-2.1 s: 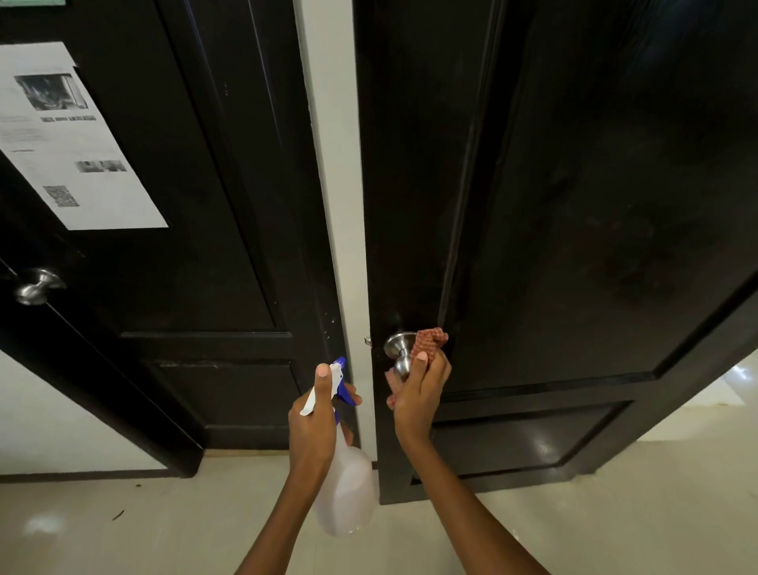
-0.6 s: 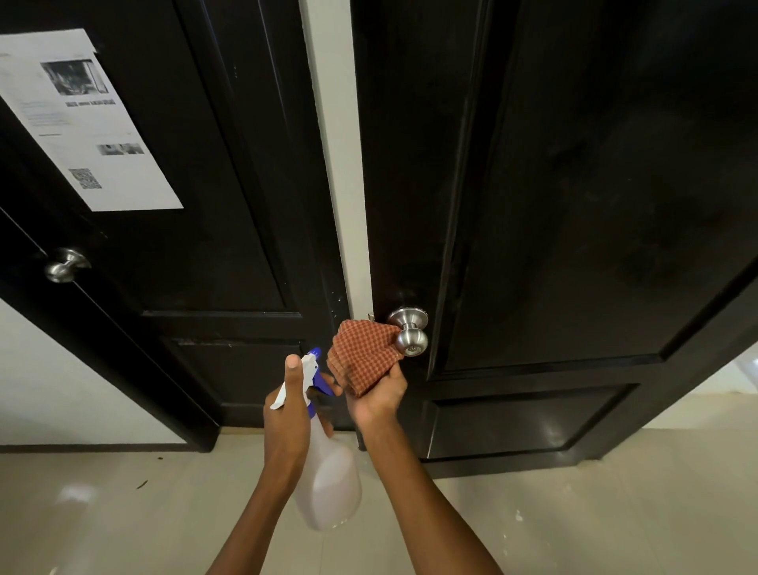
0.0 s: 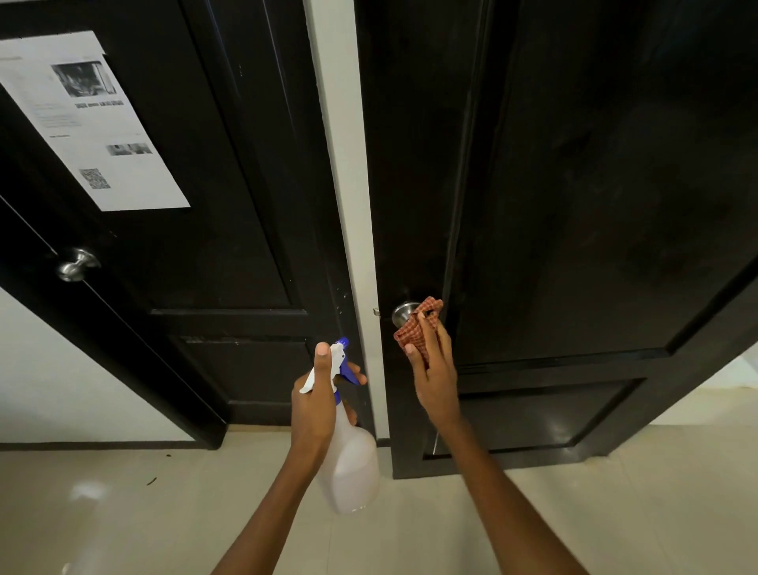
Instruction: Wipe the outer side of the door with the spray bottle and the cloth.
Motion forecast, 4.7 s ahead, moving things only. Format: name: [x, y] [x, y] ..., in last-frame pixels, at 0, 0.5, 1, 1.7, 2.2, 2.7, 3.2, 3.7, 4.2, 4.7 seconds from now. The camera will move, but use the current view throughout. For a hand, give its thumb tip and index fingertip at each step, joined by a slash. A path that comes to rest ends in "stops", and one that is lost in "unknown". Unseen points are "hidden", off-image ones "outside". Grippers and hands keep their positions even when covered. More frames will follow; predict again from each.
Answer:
white spray bottle with blue trigger: [352, 451] [357, 448] [364, 452] [358, 446] [348, 448] [355, 436] [352, 422] [342, 425] [348, 452] [357, 499]
red checkered cloth: [417, 328] [414, 327] [417, 327] [408, 328] [415, 371] [413, 360] [409, 330] [427, 321] [410, 323] [401, 330]
dark paneled door with silver knob: [545, 225] [545, 225] [545, 225] [545, 225] [545, 225] [545, 225] [545, 225] [545, 225] [545, 225] [572, 217]
left hand: [322, 351]/[352, 369] [333, 349]/[361, 364] [337, 347]/[366, 365] [324, 348]/[353, 361] [312, 348]/[344, 363] [322, 339]/[353, 353] [322, 327]/[351, 339] [312, 330]/[343, 346] [311, 352]/[344, 364] [316, 389]/[348, 397]
right hand: [407, 346]/[424, 315] [418, 350]/[418, 319] [428, 347]/[421, 317] [406, 350]/[410, 321] [426, 361]/[413, 352] [425, 344]/[433, 330] [414, 333]/[419, 310] [383, 349]/[385, 332] [396, 352]/[410, 316] [404, 366]/[410, 331]

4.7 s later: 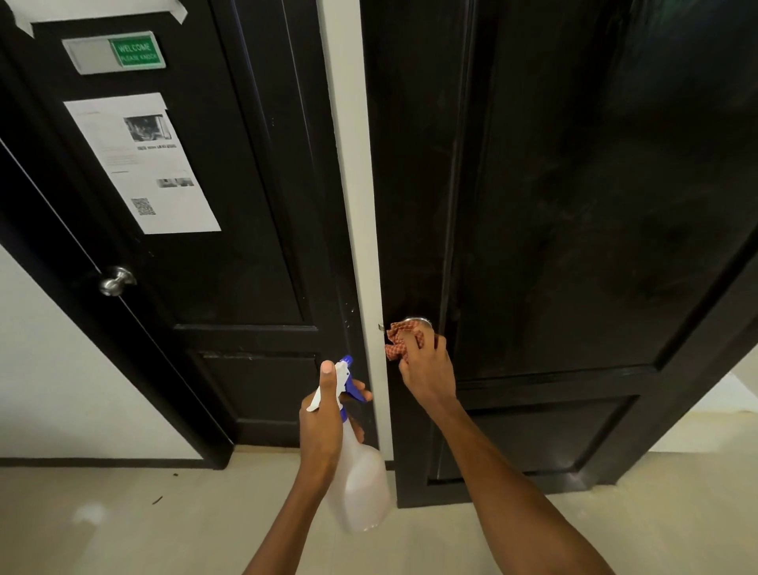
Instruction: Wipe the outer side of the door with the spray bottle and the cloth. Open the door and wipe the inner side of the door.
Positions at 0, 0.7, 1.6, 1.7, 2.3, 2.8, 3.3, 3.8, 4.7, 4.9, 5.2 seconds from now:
white spray bottle with blue trigger: [360, 471] outside outside outside outside outside outside outside outside outside outside
red checkered cloth: [402, 338] [550, 561] outside outside outside outside outside outside outside outside outside
dark paneled door with silver knob: [545, 237] [680, 298] outside stops
left hand: [327, 374]/[354, 387] [409, 510]/[450, 518] outside outside outside outside outside outside outside outside outside
right hand: [405, 371]/[409, 338] outside/[563, 540] unknown

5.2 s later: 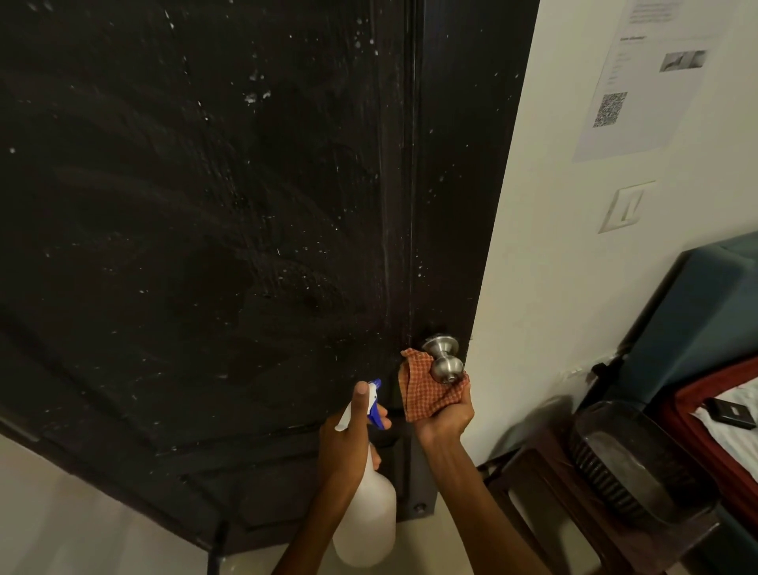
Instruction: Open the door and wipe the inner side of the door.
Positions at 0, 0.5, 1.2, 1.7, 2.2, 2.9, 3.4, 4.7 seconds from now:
white spray bottle with blue trigger: [367, 498] [375, 503] [380, 500] [386, 512] [384, 526] [393, 503] [405, 500] [374, 495]
red checkered cloth: [425, 388] [467, 366] [436, 346] [437, 398] [469, 377] [439, 360] [443, 360] [445, 362]
left hand: [355, 386]/[377, 414] [367, 386]/[392, 416] [362, 385]/[376, 412] [370, 392]/[391, 422] [363, 405]/[390, 433] [377, 391]/[384, 408] [389, 383]/[406, 409] [359, 380]/[381, 409]
right hand: [460, 384]/[439, 364] [487, 361]/[475, 341] [425, 365]/[433, 348] [455, 367]/[445, 360] [467, 374]/[469, 353] [438, 377]/[439, 346] [444, 377]/[439, 348] [460, 347]/[456, 344]

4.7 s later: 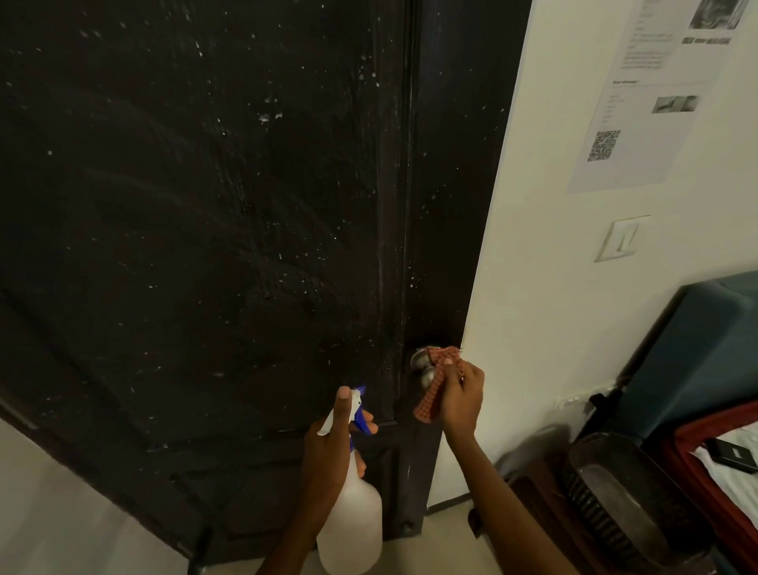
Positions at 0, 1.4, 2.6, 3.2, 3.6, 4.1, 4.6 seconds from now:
white spray bottle with blue trigger: [353, 505] [359, 488] [307, 480] [327, 460] [336, 464] [341, 468] [361, 449]
red checkered cloth: [436, 379] [444, 346] [434, 349] [435, 348] [428, 345] [424, 382] [448, 401]
left hand: [346, 389]/[367, 420] [356, 389]/[373, 412] [327, 380]/[338, 399] [346, 352]/[354, 378] [345, 365]/[350, 382] [345, 371]/[355, 393] [351, 360]/[371, 378]
right hand: [451, 365]/[447, 362] [449, 356]/[445, 345] [427, 356]/[423, 344] [411, 361]/[414, 347] [411, 360]/[415, 346] [442, 361]/[436, 356] [463, 389]/[455, 385]

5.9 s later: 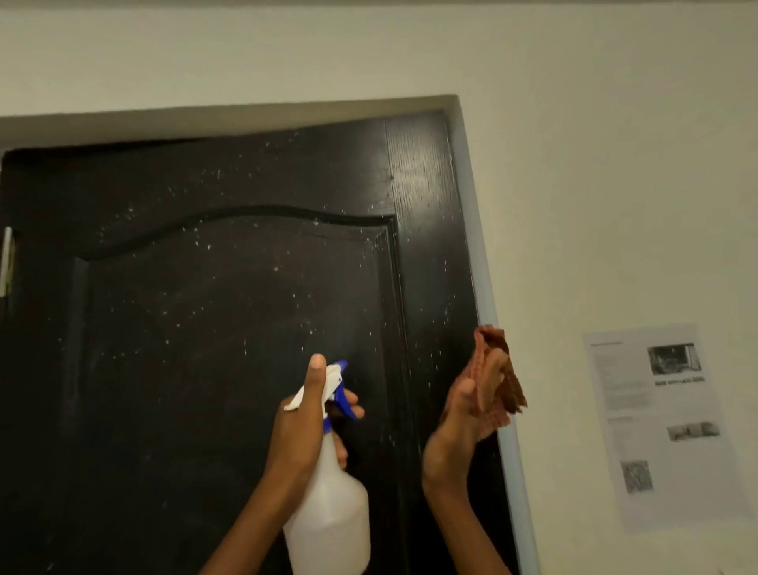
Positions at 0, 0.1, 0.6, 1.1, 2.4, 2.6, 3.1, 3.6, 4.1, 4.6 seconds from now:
white spray bottle with blue trigger: [328, 496] [326, 429] [307, 293] [311, 249] [255, 247] [271, 253] [286, 277] [230, 281] [143, 278] [140, 299]
red checkered cloth: [497, 373] [486, 316] [413, 170] [431, 203] [411, 138] [355, 165] [439, 208] [345, 180] [315, 159] [319, 186]
left hand: [317, 354]/[354, 396] [317, 299]/[351, 344] [307, 174]/[330, 215] [315, 136]/[336, 187] [265, 128]/[290, 175] [278, 135]/[302, 181] [295, 163]/[316, 210] [232, 164]/[252, 194] [140, 169]/[172, 204] [127, 196]/[171, 236]
right hand: [465, 370]/[499, 349] [455, 307]/[495, 293] [362, 175]/[399, 141] [375, 204]/[418, 178] [348, 139]/[369, 108] [344, 171]/[342, 138] [406, 208]/[437, 185] [300, 194]/[309, 160] [270, 151]/[301, 129] [297, 191]/[316, 162]

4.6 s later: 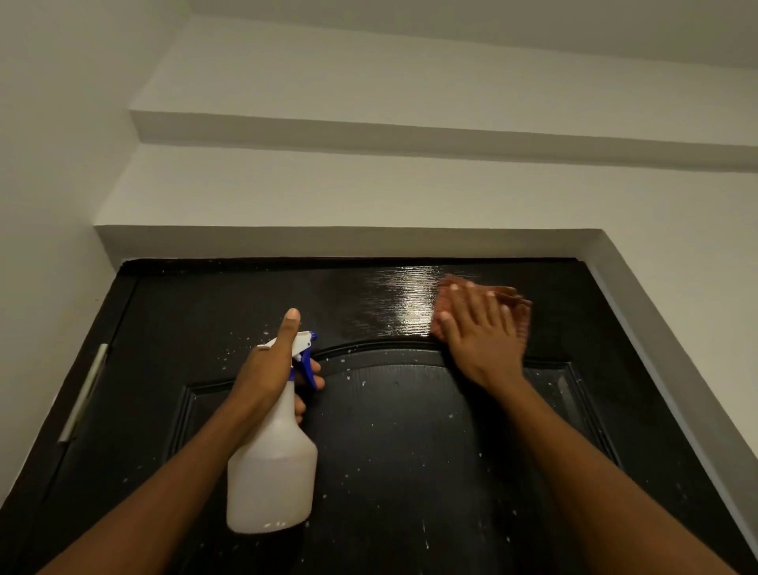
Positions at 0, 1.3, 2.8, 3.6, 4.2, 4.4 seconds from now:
white spray bottle with blue trigger: [274, 456] [98, 458] outside outside outside outside
red checkered cloth: [483, 312] [294, 295] [175, 307] [264, 281] [180, 275] [234, 283]
left hand: [295, 313]/[316, 364] [152, 292]/[172, 328] [41, 303]/[67, 358] [83, 274]/[101, 328] [63, 275]/[81, 327] [75, 304]/[89, 360]
right hand: [460, 316]/[476, 287] [247, 303]/[274, 270] [162, 316]/[170, 282] [224, 284]/[252, 259] [139, 293]/[149, 261] [189, 287]/[209, 259]

